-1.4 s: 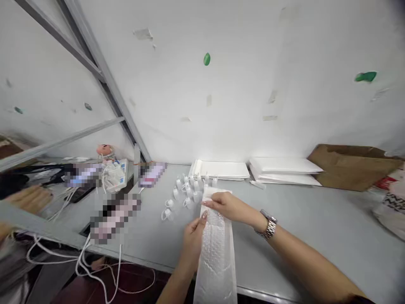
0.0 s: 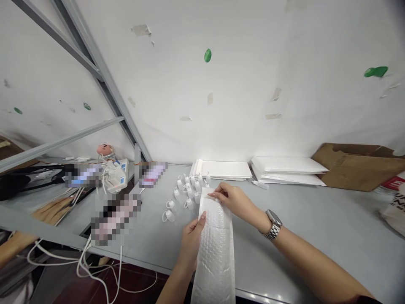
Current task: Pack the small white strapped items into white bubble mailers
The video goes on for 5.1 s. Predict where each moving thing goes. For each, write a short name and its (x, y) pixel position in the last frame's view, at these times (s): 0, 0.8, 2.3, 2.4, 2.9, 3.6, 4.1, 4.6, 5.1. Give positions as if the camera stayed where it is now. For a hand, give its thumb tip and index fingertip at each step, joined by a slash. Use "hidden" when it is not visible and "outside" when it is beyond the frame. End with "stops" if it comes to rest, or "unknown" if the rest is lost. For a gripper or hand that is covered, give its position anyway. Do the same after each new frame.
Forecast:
white bubble mailer: (215, 248) (198, 221) (274, 174) (312, 152) (290, 161) stops
left hand: (208, 215)/(213, 220) (180, 206)/(191, 209) (216, 222)/(216, 213) (214, 220)/(215, 212) (211, 226)/(215, 221) (207, 226)/(210, 224) (207, 228)/(211, 225) (209, 229)/(213, 228) (211, 232)/(215, 229)
right hand: (211, 193)/(217, 199) (220, 196)/(216, 183) (290, 167)/(288, 160) (365, 145)/(371, 136) (266, 167)/(261, 167) (235, 174)/(238, 173) (238, 178)/(239, 176) (240, 176)/(241, 177) (244, 168)/(242, 169)

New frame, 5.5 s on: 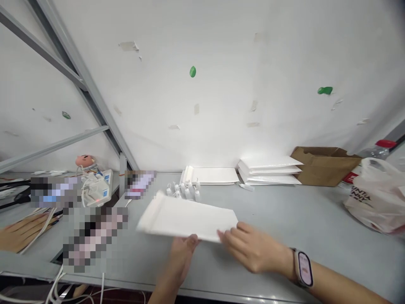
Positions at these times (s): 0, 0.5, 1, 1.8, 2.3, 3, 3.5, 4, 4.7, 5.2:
white bubble mailer: (189, 219) (211, 246) (206, 250) (209, 250) (206, 254) (199, 259) (198, 265) (197, 266) (203, 252) (201, 252)
small bottle with white strap: (246, 186) (246, 186) (239, 184) (276, 218) (255, 204) (201, 196) hidden hidden hidden hidden
small bottle with white strap: hidden hidden hidden hidden hidden (195, 189) (195, 189) (198, 185) (196, 190) (197, 197)
left hand: (194, 228)/(194, 206) (199, 217)/(202, 220) (203, 224)/(203, 221) (201, 220)/(202, 222) (201, 226)/(201, 225) (198, 222)/(205, 223) (194, 223)/(204, 226) (198, 229)/(200, 229) (203, 227)/(201, 224) (201, 227)/(201, 224)
right hand: (229, 247)/(215, 242) (247, 188)/(247, 188) (237, 184)/(237, 187) (290, 217)/(268, 208) (257, 206)/(255, 206) (201, 199)/(201, 194) (194, 211)/(214, 217) (197, 181)/(196, 177) (197, 184)/(198, 189) (197, 190)/(196, 194)

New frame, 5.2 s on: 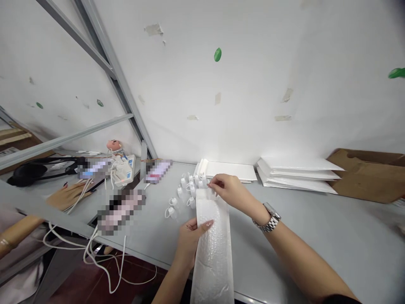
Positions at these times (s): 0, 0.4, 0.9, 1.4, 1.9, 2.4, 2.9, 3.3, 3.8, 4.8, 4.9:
white bubble mailer: (213, 248) (216, 251) (214, 250) (212, 250) (213, 250) (202, 203) (225, 239) (239, 237) (297, 157) (304, 160) (304, 160)
left hand: (213, 221)/(212, 218) (212, 221)/(214, 223) (211, 221)/(214, 223) (209, 220)/(208, 217) (201, 214)/(206, 220) (188, 204)/(195, 200) (232, 226)/(229, 218) (235, 227)/(236, 218) (214, 217)/(209, 202) (201, 221)/(204, 215) (203, 223)/(207, 218)
right hand: (211, 183)/(210, 188) (197, 206)/(220, 207) (207, 183)/(209, 183) (213, 176)/(215, 184) (202, 194)/(216, 203) (216, 211)/(213, 202) (241, 204)/(231, 191) (262, 197)/(250, 187) (291, 160)/(288, 159) (237, 178)/(238, 177) (238, 177)/(239, 177)

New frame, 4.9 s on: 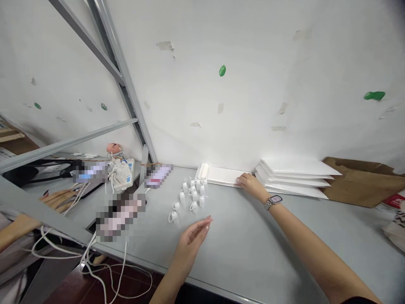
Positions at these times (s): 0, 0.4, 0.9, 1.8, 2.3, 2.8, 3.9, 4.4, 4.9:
white bubble mailer: (224, 176) (224, 176) (225, 176) (235, 161) (238, 247) (236, 260) (216, 254) (218, 256) (220, 256)
small bottle with white strap: hidden hidden (202, 201) (202, 201) (202, 201) (202, 197) (219, 192) hidden hidden
left hand: (210, 226)/(212, 221) (209, 230)/(212, 227) (210, 230)/(213, 229) (215, 227)/(217, 226) (236, 223)/(235, 220) (231, 234)/(231, 229) (223, 225)/(219, 222) (205, 211)/(213, 212) (207, 217)/(214, 222)
right hand: (238, 182)/(238, 182) (238, 184)/(238, 182) (240, 184)/(242, 186) (257, 179)/(253, 177) (245, 286)/(237, 284) (201, 199)/(200, 193) (220, 184)/(220, 190) (210, 197)/(213, 200) (206, 182)/(209, 188)

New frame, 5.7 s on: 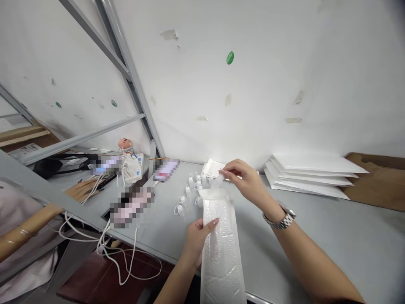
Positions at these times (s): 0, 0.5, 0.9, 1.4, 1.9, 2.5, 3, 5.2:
white bubble mailer: (221, 251) (223, 250) (226, 252) (224, 252) (223, 251) (222, 253) (210, 242) (234, 226)
small bottle with white strap: hidden hidden (211, 180) (211, 180) (211, 178) (212, 179) (261, 219) hidden
left hand: (218, 218)/(219, 222) (222, 220)/(221, 223) (220, 219)/(222, 222) (219, 219)/(220, 223) (221, 222)/(222, 226) (221, 229)/(221, 226) (196, 230)/(199, 227) (219, 230)/(213, 206)
right hand: (222, 170)/(222, 175) (225, 177)/(226, 183) (215, 193)/(217, 194) (206, 194)/(226, 199) (217, 172)/(220, 179) (210, 173)/(211, 177) (266, 196)/(264, 208) (272, 252)/(256, 227)

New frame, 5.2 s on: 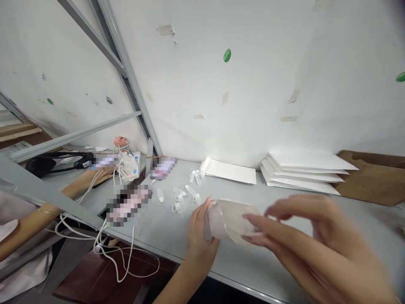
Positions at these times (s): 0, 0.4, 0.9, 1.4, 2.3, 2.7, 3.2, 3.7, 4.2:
white bubble mailer: (231, 221) (236, 217) (229, 213) (218, 204) (211, 192) (210, 206) (207, 209) (213, 228) (369, 141)
left hand: (217, 225)/(210, 203) (216, 231)/(208, 202) (218, 231)/(207, 205) (211, 221)/(197, 200) (223, 214)/(189, 189) (216, 212)/(213, 204) (220, 216)/(214, 205) (225, 225)/(220, 212) (225, 215)/(223, 206)
right hand: (266, 244)/(251, 220) (254, 169)/(242, 164) unknown

